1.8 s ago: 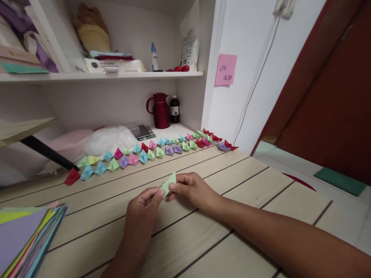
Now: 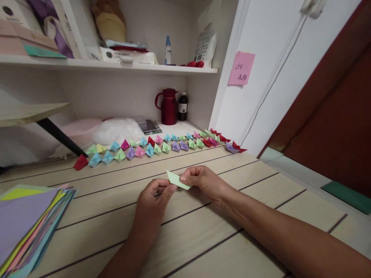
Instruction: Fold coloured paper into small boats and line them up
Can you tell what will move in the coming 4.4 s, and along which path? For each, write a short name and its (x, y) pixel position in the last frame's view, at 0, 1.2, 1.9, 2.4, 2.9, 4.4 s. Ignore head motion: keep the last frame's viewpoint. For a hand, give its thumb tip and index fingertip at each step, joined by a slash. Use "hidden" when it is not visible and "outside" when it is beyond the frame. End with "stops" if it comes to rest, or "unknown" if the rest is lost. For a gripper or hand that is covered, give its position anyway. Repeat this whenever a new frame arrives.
light green paper boat: (177, 181) (173, 181) (174, 182) (176, 183) (176, 186) (180, 190)
left hand: (174, 184)/(173, 187) (159, 181)/(158, 179) (166, 191)/(172, 184) (165, 192)/(169, 194) (165, 193)/(169, 196) (174, 196)/(176, 203)
right hand: (179, 180)/(183, 183) (180, 180)/(181, 183) (185, 183)/(175, 172) (186, 185)/(179, 179) (187, 184)/(184, 184) (181, 193)/(183, 193)

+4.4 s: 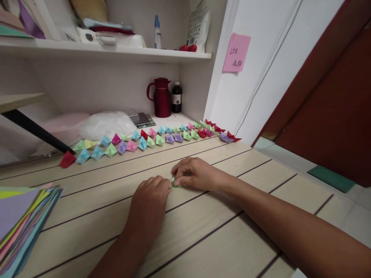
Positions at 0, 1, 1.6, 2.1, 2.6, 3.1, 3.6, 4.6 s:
light green paper boat: (173, 182) (180, 187) (177, 180) (177, 178) (182, 187) (184, 192) (184, 191) (180, 177)
left hand: (168, 188)/(170, 195) (171, 190)/(174, 197) (168, 191)/(171, 193) (167, 192)/(171, 190) (169, 193)/(178, 181) (181, 208)/(180, 203) (183, 203)/(181, 207) (155, 181)/(155, 185)
right hand: (174, 184)/(177, 184) (180, 181)/(177, 185) (184, 167)/(184, 169) (184, 173)/(184, 173) (185, 178)/(185, 181) (182, 181)/(182, 181) (183, 183)/(181, 186) (200, 173)/(189, 155)

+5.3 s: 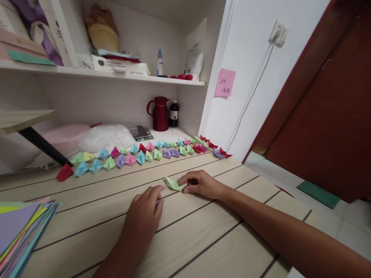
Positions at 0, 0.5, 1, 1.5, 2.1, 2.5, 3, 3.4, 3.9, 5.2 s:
light green paper boat: (174, 185) (174, 185) (176, 185) (173, 186) (182, 175) (185, 173) (179, 187) (176, 187) (178, 193) (181, 196)
left hand: (158, 200)/(165, 191) (161, 201)/(170, 191) (160, 202)/(168, 191) (162, 204)/(171, 197) (163, 199)/(171, 195) (164, 200)/(171, 197) (160, 197)/(167, 195) (162, 199)/(169, 195) (162, 197)/(168, 190) (164, 204)/(174, 196)
right hand: (182, 193)/(180, 188) (180, 196)/(177, 189) (186, 196)/(180, 183) (179, 203)/(180, 185) (188, 170)/(194, 178) (192, 172)/(195, 178) (184, 197)/(184, 192) (184, 202)/(181, 189) (183, 198)/(184, 197) (189, 202)/(188, 205)

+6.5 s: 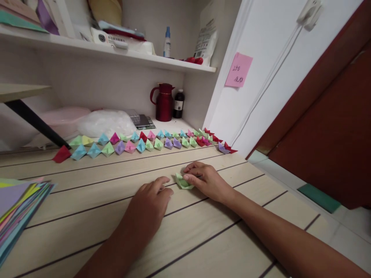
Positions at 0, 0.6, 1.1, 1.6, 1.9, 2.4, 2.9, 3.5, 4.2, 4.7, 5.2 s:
light green paper boat: (183, 182) (183, 184) (182, 182) (187, 180) (187, 181) (195, 164) (214, 138) (216, 148) stops
right hand: (184, 179)/(185, 184) (187, 180)/(187, 186) (183, 178)/(186, 182) (204, 183)/(193, 171) (201, 189)/(195, 182) (204, 168)/(201, 166) (221, 144)/(217, 143) (223, 148)/(221, 148) (224, 149)/(221, 150) (225, 149)/(221, 149) (224, 152)/(223, 146)

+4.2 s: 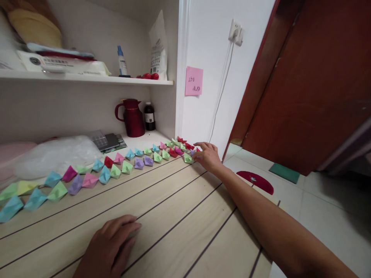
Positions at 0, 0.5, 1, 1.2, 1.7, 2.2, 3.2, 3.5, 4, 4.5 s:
left hand: (133, 239)/(140, 227) (133, 238)/(140, 226) (134, 240)/(141, 227) (134, 239)/(141, 227) (134, 239)/(141, 226) (133, 238)/(141, 227) (130, 235)/(140, 229) (123, 252)/(136, 246) unknown
right hand: (195, 159)/(193, 160) (196, 158)/(192, 159) (195, 162)/(194, 156) (195, 164)/(193, 160) (195, 161)/(193, 161) (196, 162)/(193, 158) (164, 200)/(157, 197) (153, 204)/(148, 198) (139, 220)/(131, 214) (140, 220)/(130, 212)

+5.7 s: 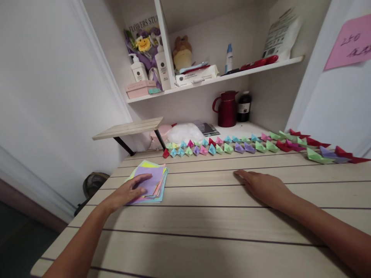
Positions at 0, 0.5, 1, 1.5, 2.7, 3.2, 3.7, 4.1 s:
left hand: (148, 189)/(153, 177) (146, 185)/(149, 178) (150, 194)/(152, 180) (144, 203)/(146, 185) (148, 196)/(147, 190) (156, 186)/(158, 192) (154, 201)/(158, 189) (153, 199)/(156, 187)

